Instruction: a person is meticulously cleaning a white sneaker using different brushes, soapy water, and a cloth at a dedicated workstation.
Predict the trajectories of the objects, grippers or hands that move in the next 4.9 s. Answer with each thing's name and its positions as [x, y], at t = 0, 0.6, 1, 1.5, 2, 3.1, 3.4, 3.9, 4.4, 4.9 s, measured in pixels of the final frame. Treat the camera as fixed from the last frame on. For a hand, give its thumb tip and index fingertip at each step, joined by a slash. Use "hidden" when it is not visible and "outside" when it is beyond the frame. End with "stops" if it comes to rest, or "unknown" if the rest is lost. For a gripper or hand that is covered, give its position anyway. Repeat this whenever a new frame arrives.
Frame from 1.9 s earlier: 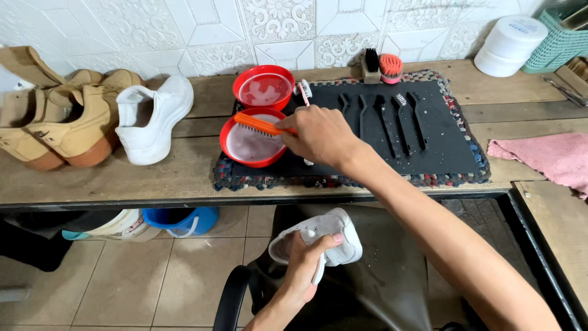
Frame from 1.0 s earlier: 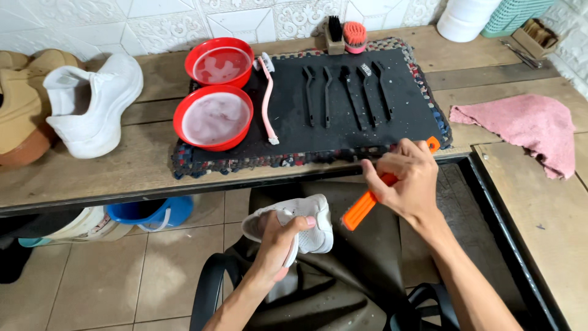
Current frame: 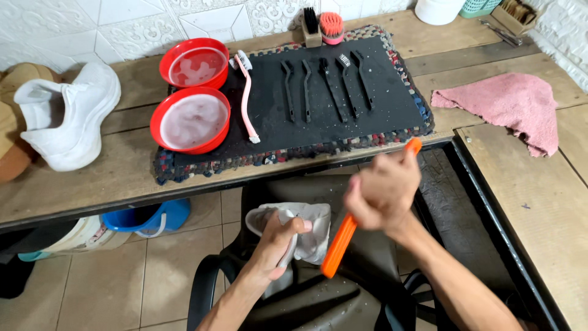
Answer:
white sneaker: [296, 230] [289, 225] [281, 224] [279, 220] [280, 227] [279, 222] [282, 223] [287, 228] [288, 226] [287, 220]
long orange brush: [366, 208] [353, 210] [350, 186] [348, 209] [360, 191] [359, 183] [364, 178] [347, 197] [402, 66] [397, 87]
left hand: [312, 222]/[298, 240] [313, 232]/[294, 222] [306, 227]/[289, 222] [304, 221]/[287, 206] [298, 226]/[299, 227] [290, 222]/[289, 224] [292, 221]/[298, 218] [295, 227]/[288, 245] [295, 223]/[297, 228] [286, 215]/[291, 209]
right hand: [360, 177]/[368, 201] [339, 188]/[356, 213] [341, 167]/[352, 188] [338, 182]/[355, 213] [361, 162]/[368, 196] [361, 160]/[366, 192] [367, 155]/[373, 185] [342, 169]/[353, 199] [416, 81]/[411, 75] [521, 112]/[536, 100]

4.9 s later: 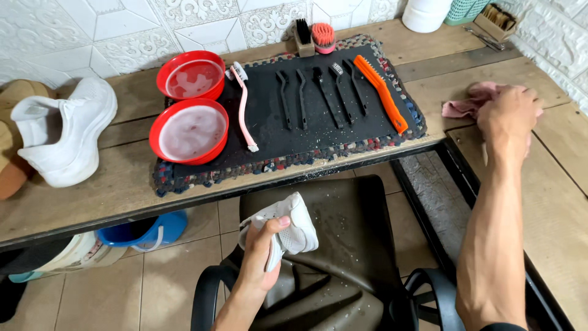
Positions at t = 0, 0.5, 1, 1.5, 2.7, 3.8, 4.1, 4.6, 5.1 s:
white sneaker: [285, 226] [290, 245] [293, 232] [291, 238] [275, 248] [319, 188] [314, 158] [310, 166] [293, 182]
long orange brush: [383, 93] [383, 93] [383, 93] [383, 93] [383, 93] [383, 93] [383, 93] [374, 86] [262, 47]
pink cloth: [487, 99] [317, 224] [332, 194] [333, 182] [365, 224] [495, 107] stops
left hand: [284, 221]/[289, 214] [292, 212]/[312, 202] [293, 221]/[305, 216] [290, 231]/[303, 227] [251, 237]/[279, 220] [336, 264]/[305, 240] [331, 222]/[291, 216] [306, 197]/[274, 213] [277, 217]/[269, 229]
right hand: [503, 109]/[515, 98] [328, 240]/[315, 204] [331, 219]/[327, 186] [344, 181]/[342, 187] [385, 220]/[369, 207] [371, 248]/[335, 189] [339, 227]/[329, 166] [369, 94]/[391, 92] [290, 50]/[288, 40]

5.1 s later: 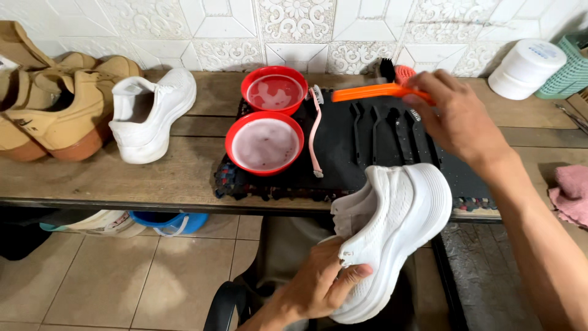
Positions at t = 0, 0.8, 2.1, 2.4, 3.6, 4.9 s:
white sneaker: [388, 234] [362, 229] [368, 172] [346, 162] [337, 159] [363, 231]
long orange brush: [386, 91] [312, 96] [490, 138] [451, 112] [339, 94] [339, 94]
small black brush with dark bristles: [398, 135] [398, 135] [398, 135] [398, 135] [409, 121] [318, 120]
left hand: [366, 267]/[348, 275] [345, 244]/[346, 225] [368, 177]/[349, 146] [341, 175]/[323, 148] [335, 175]/[315, 145] [336, 272]/[322, 270]
right hand: [408, 99]/[405, 88] [328, 100]/[325, 92] [509, 139]/[493, 150] [461, 126]/[460, 119] [405, 134]/[413, 134] [326, 119]/[316, 114]

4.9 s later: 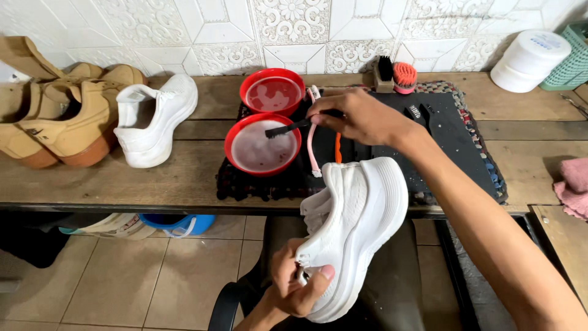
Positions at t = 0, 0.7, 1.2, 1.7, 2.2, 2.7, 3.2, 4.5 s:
white sneaker: [354, 230] [331, 177] [377, 176] [377, 172] [362, 160] [360, 149] [365, 155] [354, 184]
small black brush with dark bristles: [308, 122] [413, 171] [425, 210] [435, 200] [417, 215] [414, 217] [413, 218] hidden
left hand: [327, 270]/[314, 269] [324, 196]/[319, 176] [369, 192]/[357, 196] [366, 190]/[367, 189] [356, 173]/[356, 166] [352, 165]/[350, 153] [355, 173]/[353, 169] [339, 203]/[335, 194]
right hand: [317, 122]/[307, 117] [408, 176]/[423, 151] [413, 216]/[422, 199] [424, 202]/[437, 196] [412, 217]/[426, 211] [410, 218]/[427, 216] [409, 220]/[424, 215] [423, 133]/[428, 140]

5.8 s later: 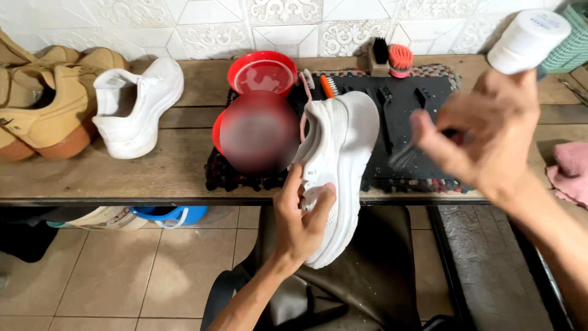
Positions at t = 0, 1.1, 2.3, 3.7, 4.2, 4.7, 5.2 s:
white sneaker: [337, 170] [385, 157] [360, 143] [383, 157] [377, 177] [355, 195] [338, 196]
small black brush with white bristles: [432, 143] [432, 204] [425, 212] [450, 198] [472, 171] [319, 91] [261, 109]
left hand: [328, 186]/[315, 194] [370, 175]/[374, 166] [352, 158]/[357, 150] [371, 180]/[372, 179] [366, 189]/[366, 158] [353, 186]/[322, 203] [331, 185]/[327, 162]
right hand: [418, 115]/[438, 133] [393, 200]/[414, 222] [393, 202]/[403, 225] [420, 188]/[429, 210] [442, 148]/[456, 187] [330, 93]/[322, 86] [269, 115]/[267, 109]

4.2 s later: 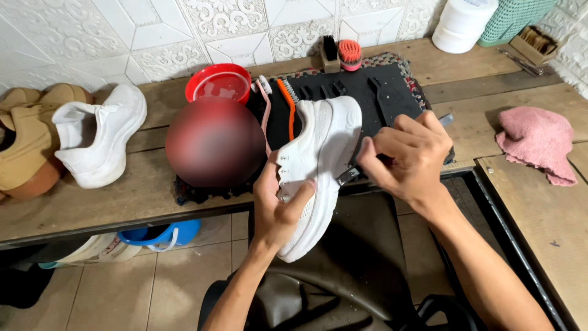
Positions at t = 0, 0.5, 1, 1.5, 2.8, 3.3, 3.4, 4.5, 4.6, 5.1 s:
white sneaker: [317, 170] [303, 190] [289, 193] [288, 191] [325, 166] [311, 141] [301, 142] [305, 151] [303, 149] [298, 148]
small black brush with white bristles: [390, 152] [249, 99] [214, 123] [234, 109] [355, 171] [349, 139] [337, 180] [363, 182] [341, 215] [359, 214]
left hand: [308, 183]/[305, 154] [301, 182]/[274, 202] [282, 185]/[276, 164] [284, 179]/[259, 206] [319, 165]/[319, 168] [301, 136]/[297, 112] [300, 135]/[294, 113] [297, 144]/[289, 129] [297, 143]/[289, 128] [290, 142]/[281, 129]
right hand: [367, 135]/[388, 169] [259, 100]/[253, 95] [219, 127]/[218, 122] [253, 113]/[231, 110] [342, 195]/[352, 179] [331, 164]/[342, 149] [320, 185]/[338, 180] [346, 181]/[366, 181] [325, 218]/[345, 216] [351, 213]/[365, 209]

